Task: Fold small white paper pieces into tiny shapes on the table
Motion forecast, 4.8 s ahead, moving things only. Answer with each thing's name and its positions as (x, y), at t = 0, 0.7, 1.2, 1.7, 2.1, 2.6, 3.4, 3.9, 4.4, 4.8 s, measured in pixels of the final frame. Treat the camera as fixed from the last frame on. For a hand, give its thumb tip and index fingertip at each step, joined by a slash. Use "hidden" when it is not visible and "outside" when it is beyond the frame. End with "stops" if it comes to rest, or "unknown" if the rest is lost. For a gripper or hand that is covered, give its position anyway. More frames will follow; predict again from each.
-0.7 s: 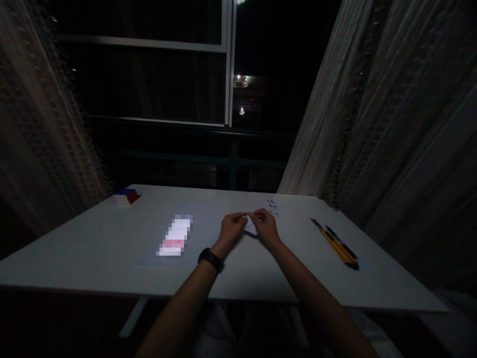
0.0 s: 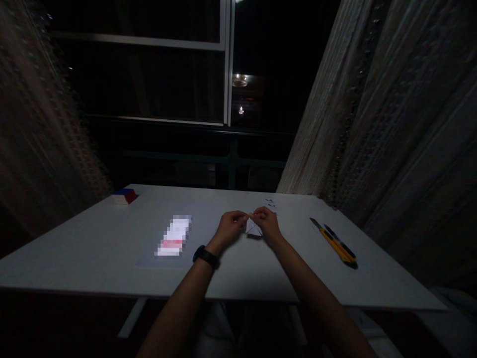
right hand: (249, 215)/(255, 215) (247, 224)/(251, 217) (246, 226)/(249, 220) (247, 222)/(250, 222) (246, 223)/(249, 224) (245, 228)/(248, 221) stops

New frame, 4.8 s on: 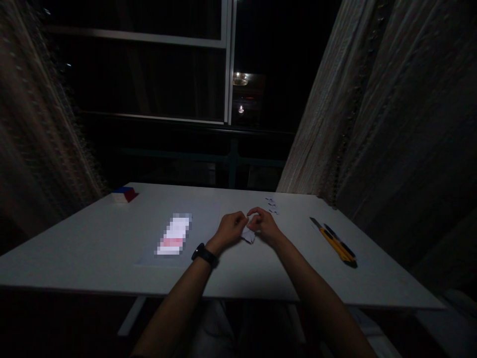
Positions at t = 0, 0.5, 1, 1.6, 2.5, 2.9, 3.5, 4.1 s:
small folded white paper: (248, 234) (248, 234) (247, 225) (249, 223) (249, 226) (248, 229) (250, 236) (245, 223)
left hand: (248, 219)/(246, 226) (249, 220)/(247, 225) (243, 214)/(241, 221) (246, 216)/(244, 222) (247, 218)/(245, 224) (247, 219)/(243, 227) (249, 224)/(246, 231) (241, 212)/(238, 224)

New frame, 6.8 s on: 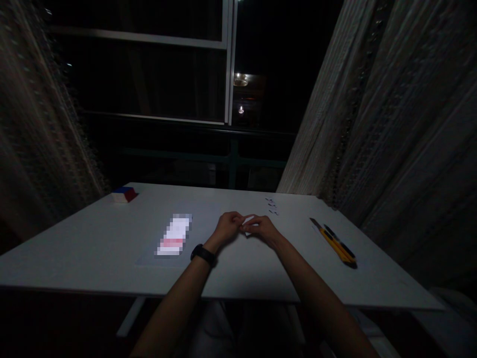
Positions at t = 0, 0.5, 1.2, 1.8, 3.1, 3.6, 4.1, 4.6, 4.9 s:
left hand: (244, 220)/(244, 224) (246, 219)/(245, 224) (247, 216)/(247, 222) (246, 216)/(247, 220) (245, 217)/(245, 211) (246, 215)/(245, 213) (241, 213)/(241, 221) stops
right hand: (245, 230)/(243, 226) (245, 228)/(244, 228) (244, 222)/(246, 222) (245, 220)/(246, 217) (248, 215)/(250, 216) (248, 215)/(248, 213) (245, 217)/(245, 216) (242, 225)/(245, 207) (242, 224)/(245, 209)

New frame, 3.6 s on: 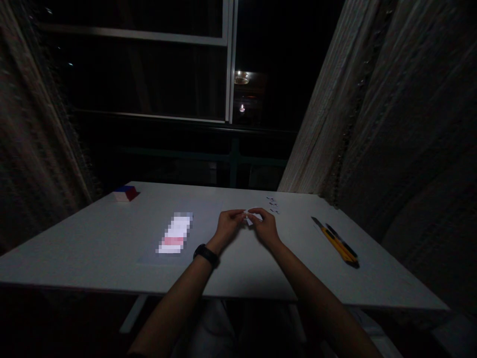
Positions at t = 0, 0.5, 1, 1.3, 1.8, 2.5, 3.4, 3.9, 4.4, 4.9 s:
left hand: (247, 215)/(246, 212) (243, 212)/(242, 221) (243, 215)/(243, 222) (243, 216)/(244, 223) (243, 217)/(243, 222) (243, 217)/(244, 223) (245, 222)/(246, 225) (251, 224)/(248, 228) (245, 218)/(243, 226) (246, 215)/(243, 223)
right hand: (250, 214)/(249, 213) (246, 217)/(246, 215) (243, 225)/(246, 207) (243, 224)/(246, 209) (242, 225)/(245, 211) (241, 227)/(244, 210) (242, 229)/(245, 212) (245, 231)/(246, 214) (249, 234)/(246, 213) (248, 219)/(250, 210)

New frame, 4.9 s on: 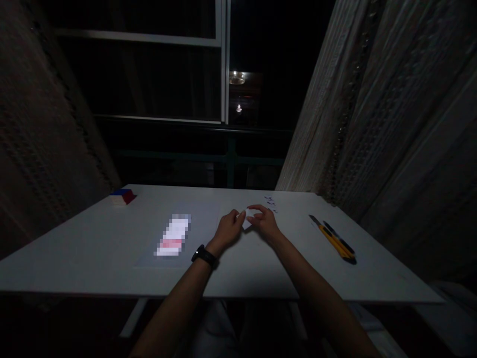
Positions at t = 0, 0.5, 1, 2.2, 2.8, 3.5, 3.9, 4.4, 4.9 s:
left hand: (244, 214)/(242, 222) (244, 212)/(238, 223) (247, 212)/(242, 226) (244, 215)/(239, 216) (241, 210)/(239, 215) (243, 210)/(241, 215) (242, 210)/(241, 220) (245, 214)/(242, 216) (246, 216)/(242, 211)
right hand: (247, 218)/(248, 210) (249, 212)/(249, 206) (253, 210)/(251, 208) (243, 220)/(247, 211) (244, 219)/(246, 222) (245, 217)/(248, 222) (250, 210)/(251, 217) (252, 210)/(250, 217) (255, 207)/(250, 211)

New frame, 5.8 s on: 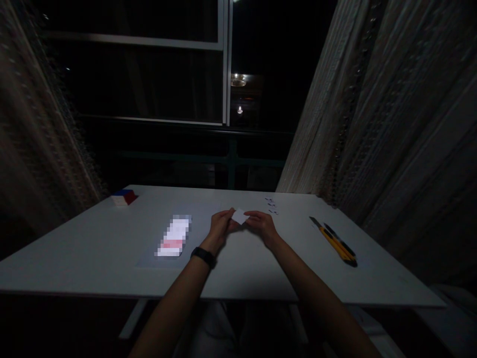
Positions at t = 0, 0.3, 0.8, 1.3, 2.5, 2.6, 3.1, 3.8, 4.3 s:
left hand: (235, 209)/(237, 212) (232, 206)/(235, 211) (236, 215)/(235, 212) (241, 216)/(237, 210) (239, 215)/(237, 213) (239, 215)/(238, 213) (242, 215)/(239, 213) stops

